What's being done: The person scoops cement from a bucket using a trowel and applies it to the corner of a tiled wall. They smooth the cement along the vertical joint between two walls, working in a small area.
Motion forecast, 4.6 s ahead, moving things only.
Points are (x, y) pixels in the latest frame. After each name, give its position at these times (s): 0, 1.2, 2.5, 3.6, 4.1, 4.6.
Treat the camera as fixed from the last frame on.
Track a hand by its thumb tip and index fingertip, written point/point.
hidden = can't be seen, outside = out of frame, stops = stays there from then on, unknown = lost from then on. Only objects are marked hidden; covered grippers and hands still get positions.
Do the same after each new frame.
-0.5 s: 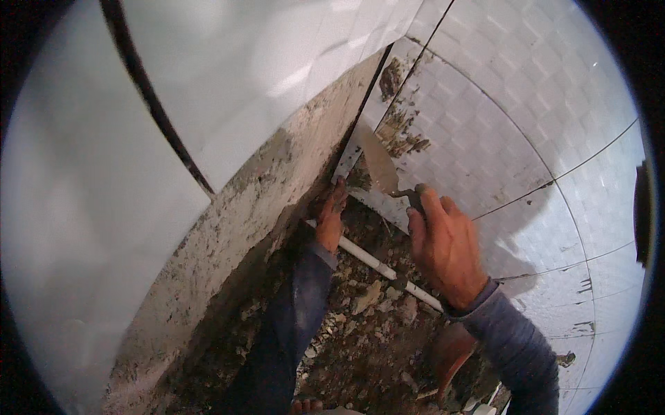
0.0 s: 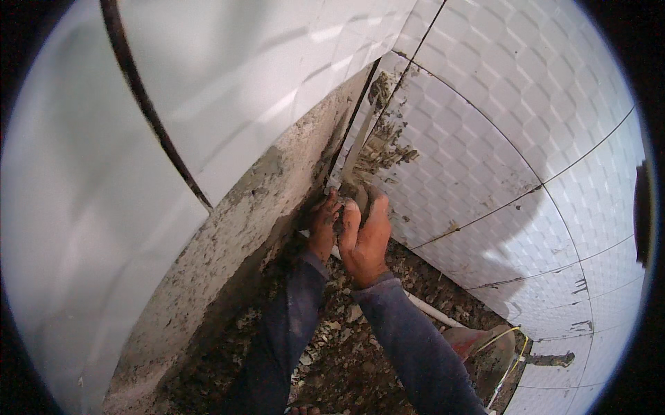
metal trowel with wooden handle: (350, 164) (348, 141) (338, 161) (355, 226) (349, 205) (359, 249)
left hand: (336, 208)/(335, 193) (336, 207)/(338, 196) (338, 204)/(341, 195) (330, 205)/(335, 199) (322, 201)/(331, 196) (325, 204)/(335, 199)
right hand: (354, 204)/(362, 186) (355, 174)/(361, 167) (349, 198)/(353, 182) (371, 253)/(379, 240) (372, 235)/(374, 224) (384, 282)/(390, 272)

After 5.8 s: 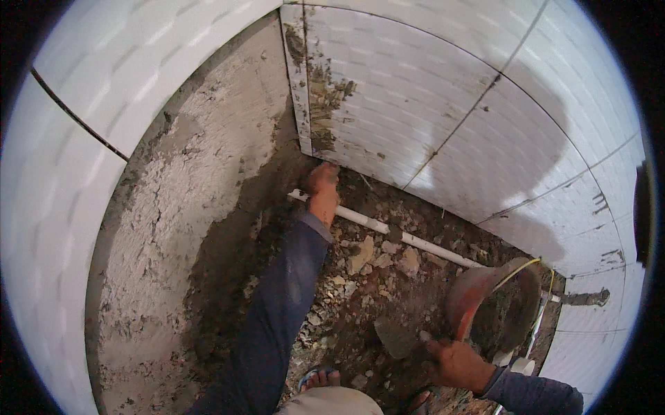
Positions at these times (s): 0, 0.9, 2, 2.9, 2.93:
metal trowel with wooden handle: (405, 340) (556, 329) (519, 333) stops
left hand: (331, 169)/(326, 164) (353, 298)/(346, 282) (334, 353)/(310, 343) outside/(286, 408) outside/(283, 412)
right hand: (430, 371)/(430, 346) (565, 356)/(571, 337) unknown

